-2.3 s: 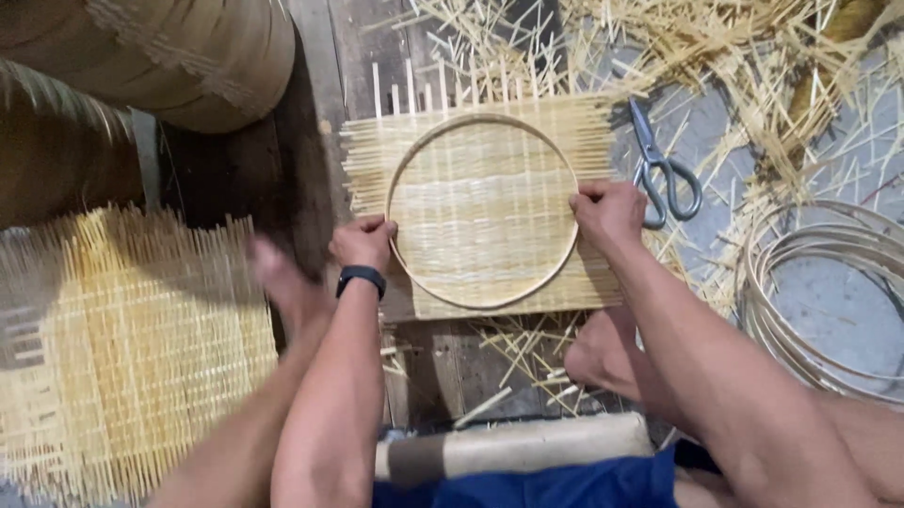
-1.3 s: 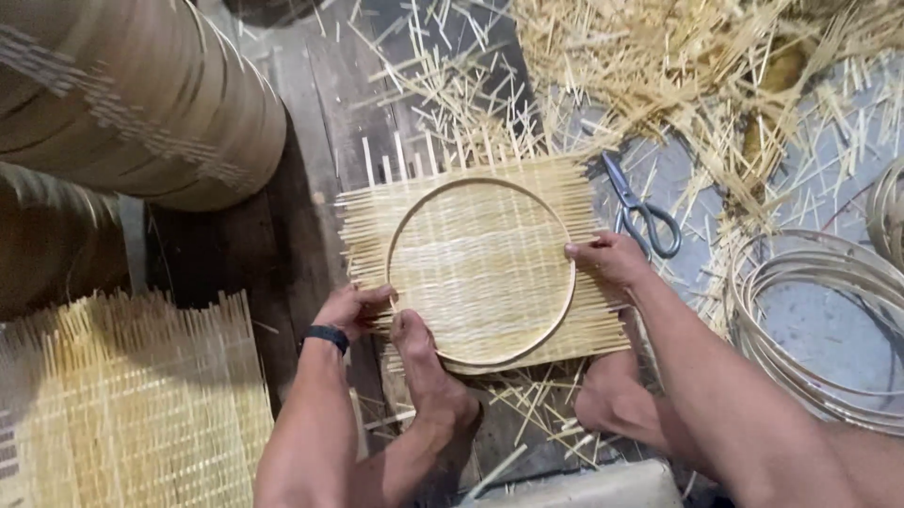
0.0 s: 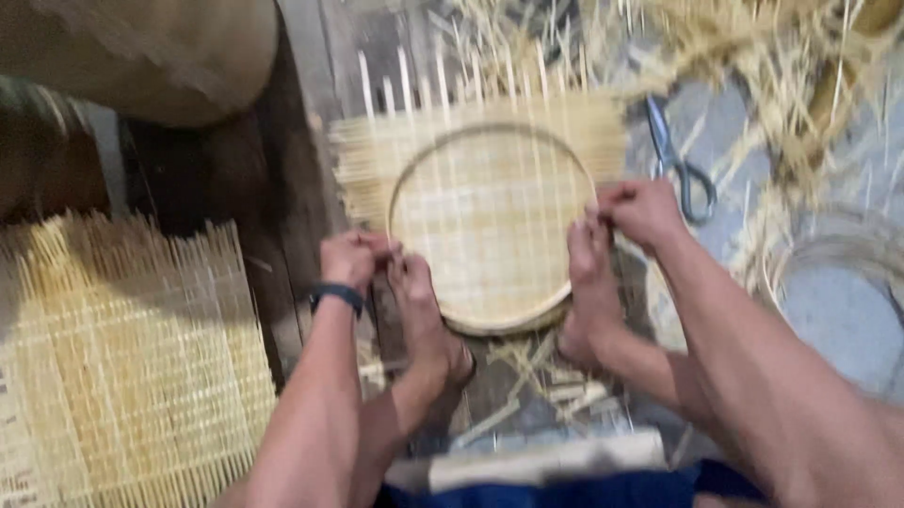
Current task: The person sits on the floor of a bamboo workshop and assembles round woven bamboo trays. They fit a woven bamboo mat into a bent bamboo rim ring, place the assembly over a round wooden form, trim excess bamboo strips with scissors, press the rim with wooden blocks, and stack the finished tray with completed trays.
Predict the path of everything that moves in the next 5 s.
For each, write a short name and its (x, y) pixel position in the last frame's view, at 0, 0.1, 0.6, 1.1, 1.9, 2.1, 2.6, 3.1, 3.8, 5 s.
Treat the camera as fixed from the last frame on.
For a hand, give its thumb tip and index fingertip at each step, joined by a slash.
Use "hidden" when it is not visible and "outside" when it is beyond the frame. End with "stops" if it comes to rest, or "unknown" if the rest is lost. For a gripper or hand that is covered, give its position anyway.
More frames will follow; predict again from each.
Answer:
woven bamboo mat (tray base): (489, 219) (489, 219) (491, 202) (502, 192) (497, 222) (497, 208) (488, 212) (457, 243) (493, 205) (531, 122)
bamboo rim ring: (493, 227) (494, 218) (501, 213) (502, 210) (493, 235) (493, 223) (488, 225) (452, 238) (477, 207) (484, 215)
metal scissors: (674, 167) (674, 167) (674, 167) (674, 167) (674, 167) (674, 167) (674, 167) (674, 167) (674, 167) (618, 237)
left hand: (392, 239)/(385, 235) (397, 242)/(391, 238) (469, 129)/(467, 112) (475, 115)/(474, 106) (470, 137)/(462, 151) (451, 130)/(448, 138) (405, 151)/(410, 185) (344, 195)/(337, 208) (344, 207)/(368, 198) (510, 256)/(496, 161)
right hand: (594, 199)/(598, 198) (596, 205)/(598, 202) (475, 321)/(461, 261) (492, 114)/(492, 83) (545, 131)/(546, 166) (493, 101)/(490, 100) (426, 115)/(444, 126) (817, 144)/(824, 130) (598, 197)/(594, 198) (619, 259)/(630, 253)

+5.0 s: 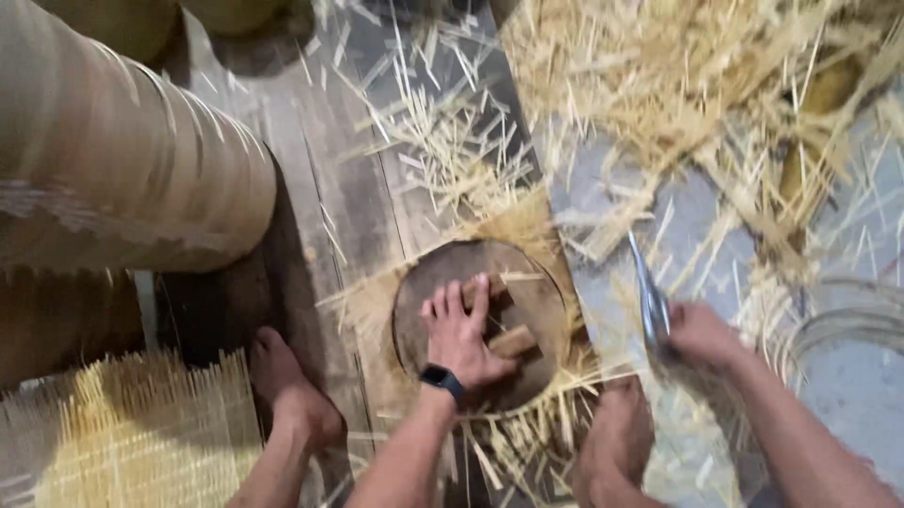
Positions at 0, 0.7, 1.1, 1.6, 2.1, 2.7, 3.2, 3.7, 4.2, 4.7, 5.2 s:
woven bamboo mat (tray base): (501, 237) (448, 235) (444, 226) (477, 220) (525, 234) (411, 300) (444, 261) (460, 248) (452, 267) (476, 252) hidden
bamboo rim ring: (479, 325) (490, 319) (492, 314) (500, 324) (506, 340) (507, 351) (506, 354) (499, 346) (504, 352) (501, 343) (494, 347)
round dark wooden form: (479, 325) (490, 319) (492, 314) (500, 324) (506, 340) (507, 351) (506, 354) (499, 346) (504, 352) (501, 343) (494, 347)
metal scissors: (653, 303) (611, 327) (600, 285) (613, 280) (590, 279) (587, 280) (574, 276) (576, 271) (578, 277) (597, 274) (601, 276)
left hand: (514, 361)/(481, 272) (534, 305)/(440, 284) (532, 306)/(439, 285) (539, 345)/(466, 277) (526, 377)/(491, 281) (528, 401)/(528, 307) (560, 364)/(535, 327) (528, 332)/(469, 301) (536, 366)/(509, 302) (524, 393)/(541, 327) (508, 319)/(485, 293)
right hand: (654, 332)/(669, 321) (615, 370)/(632, 335) (613, 306)/(633, 282) (637, 299)/(645, 286) (598, 291)/(631, 269) (621, 296)/(633, 280) (597, 290)/(614, 268) (601, 297)/(604, 275) (613, 289)/(614, 279) (628, 293)/(634, 283) (629, 285)/(630, 287)

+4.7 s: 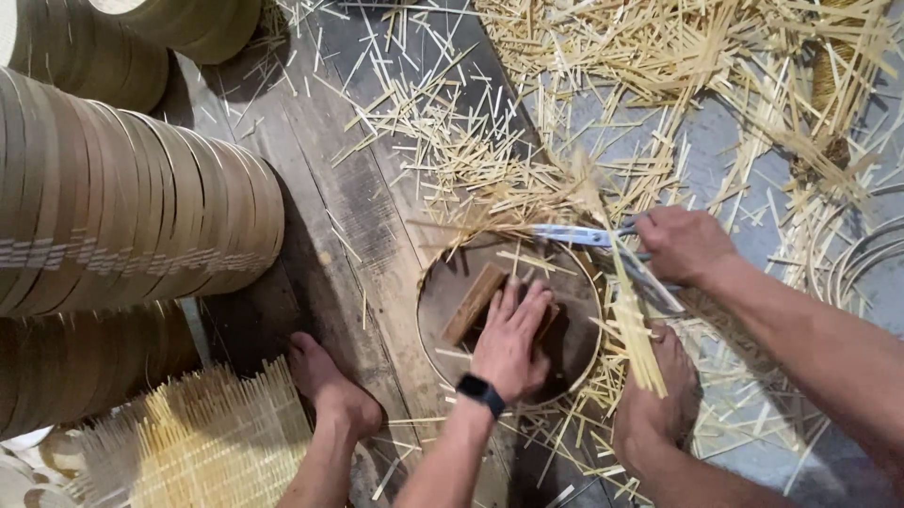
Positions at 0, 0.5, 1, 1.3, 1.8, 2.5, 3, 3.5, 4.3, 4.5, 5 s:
bamboo rim ring: (510, 320) (506, 324) (507, 329) (504, 333) (509, 333) (505, 335) (517, 350) (521, 331) (513, 347) (503, 344) (511, 324)
round dark wooden form: (510, 320) (504, 325) (506, 329) (504, 333) (509, 334) (506, 339) (517, 352) (520, 342) (518, 346) (507, 343) (514, 319)
metal scissors: (605, 238) (611, 239) (578, 247) (579, 251) (640, 218) (598, 260) (695, 202) stops
left hand: (539, 367)/(548, 299) (516, 296)/(489, 273) (546, 315)/(519, 289) (553, 333)/(528, 301) (557, 361)/(533, 324) (560, 380)/(542, 344) (505, 255)/(497, 249) (511, 248)/(495, 244) (427, 338)/(421, 339) (433, 387)/(434, 393) (508, 398)/(498, 392)
right hand: (642, 253)/(649, 242) (643, 245)/(645, 248) (622, 255)/(624, 247) (622, 263)/(632, 247) (642, 233)/(642, 222) (623, 266)/(634, 258) (621, 313)/(621, 297) (587, 316)/(594, 321) (593, 347)/(608, 349) (589, 348)/(600, 351) (601, 327)/(608, 325)

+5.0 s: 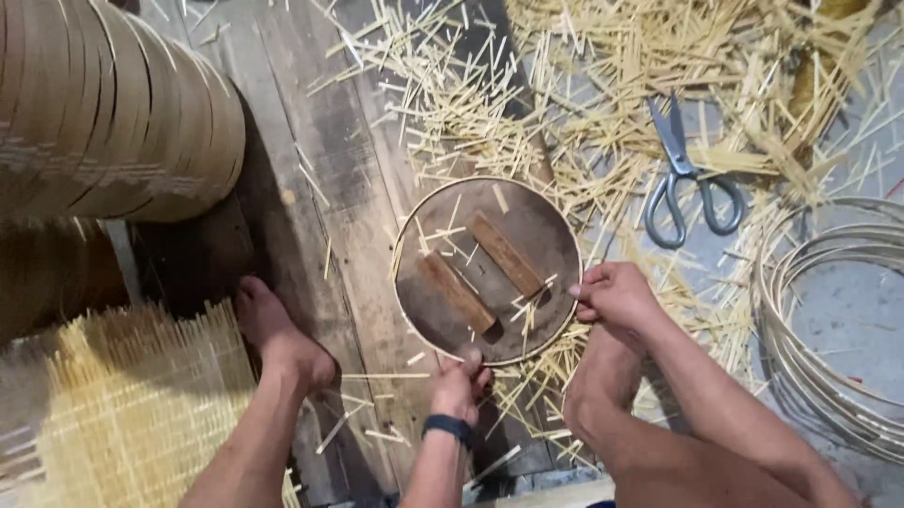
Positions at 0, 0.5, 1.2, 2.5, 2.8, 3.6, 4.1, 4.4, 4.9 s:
woven bamboo mat (tray base): hidden hidden (507, 169) (321, 58) (313, 28) stops
bamboo rim ring: (487, 271) (481, 263) (514, 172) (321, 58) (313, 28) stops
round dark wooden form: (487, 271) (482, 264) (521, 194) (663, 301) (558, 271) (443, 269) (443, 269) (443, 269) hidden
woven bamboo mat: (148, 409) (148, 409) (148, 409) (148, 409) (148, 409) (36, 501) outside (263, 332) (487, 261)
left hand: (472, 348)/(463, 342) (463, 333)/(459, 333) (453, 220)/(434, 192) (327, 142)/(338, 130) (357, 202)/(346, 200) (128, 323)/(137, 311) outside (269, 477)/(299, 412) (482, 356)/(486, 330)
right hand: (574, 283)/(580, 282) (566, 278)/(574, 276) (482, 255)/(490, 212) (734, 356)/(728, 318) (620, 282)/(606, 255) (541, 335)/(545, 356) (548, 301)/(548, 322) (612, 255)/(593, 263) (588, 251)/(591, 241)

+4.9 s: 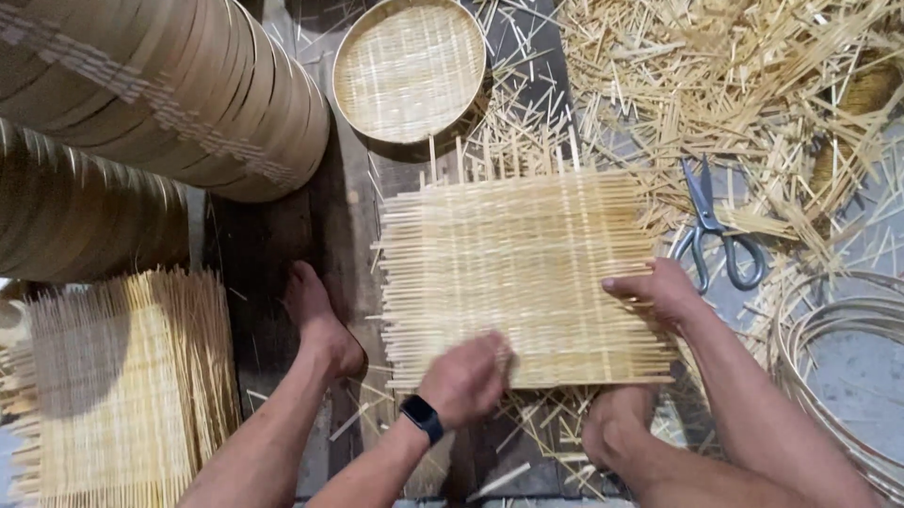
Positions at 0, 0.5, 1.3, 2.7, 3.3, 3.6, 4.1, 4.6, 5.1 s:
woven bamboo mat (tray base): (410, 68) (410, 68) (404, 42) (415, 72) stops
bamboo rim ring: (410, 68) (410, 68) (404, 42) (415, 72) stops
bamboo rim ring: hidden hidden hidden outside (890, 306) (659, 155) (552, 237) (581, 341) (632, 330)
left hand: (506, 366)/(509, 346) (469, 318)/(432, 287) (392, 121)/(392, 118) (524, 387)/(544, 308) (585, 293)/(559, 274) (506, 271)/(544, 261) (401, 259)/(426, 268) (462, 264)/(473, 297) (473, 274)/(487, 314)
right hand: (609, 288)/(611, 281) (603, 290)/(614, 282) (609, 286)/(619, 282) (839, 419)/(846, 420) outside outside/(878, 283) (713, 200)/(698, 159) (649, 229)/(700, 157) (638, 227)/(674, 232)

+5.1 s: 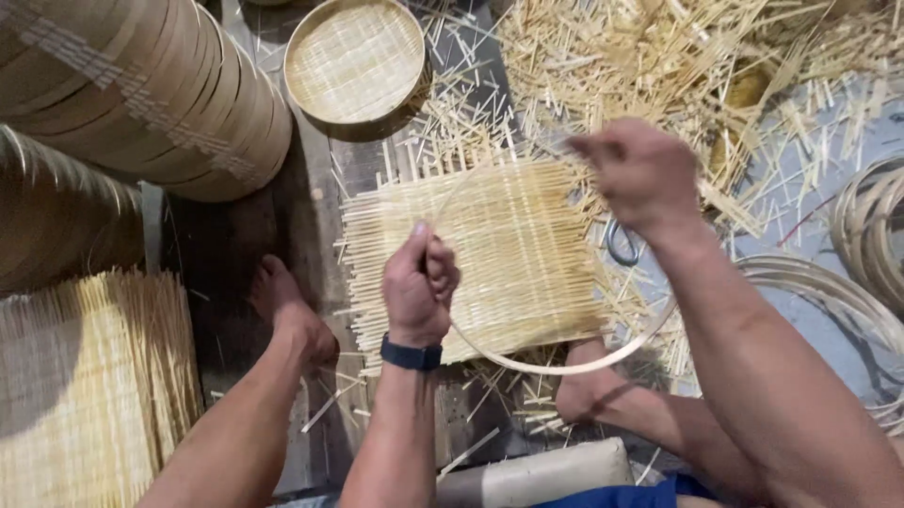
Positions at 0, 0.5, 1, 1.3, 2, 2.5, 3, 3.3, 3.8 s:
woven bamboo mat: (473, 261) (473, 261) (473, 261) (473, 261) (473, 261) (473, 261) (473, 261) (473, 261) (453, 249)
bamboo rim ring: (554, 257) (496, 210) (491, 209) (482, 200) (464, 249) (457, 248) (470, 252) (470, 256) (460, 268)
left hand: (415, 224)/(430, 258) (358, 219)/(376, 235) (360, 235)/(387, 247) (353, 240)/(375, 265) (380, 268)/(368, 266) (379, 274)/(369, 268) (389, 275)/(379, 271) (386, 280)/(378, 275) (390, 252)/(379, 243)
right hand: (552, 164)/(581, 176) (641, 156)/(610, 165) (610, 172)/(584, 182) (616, 153)/(585, 167) (547, 229)/(550, 219) (539, 233)/(544, 223) (551, 235)/(555, 225) (551, 243)/(557, 232) (517, 263)/(530, 225)

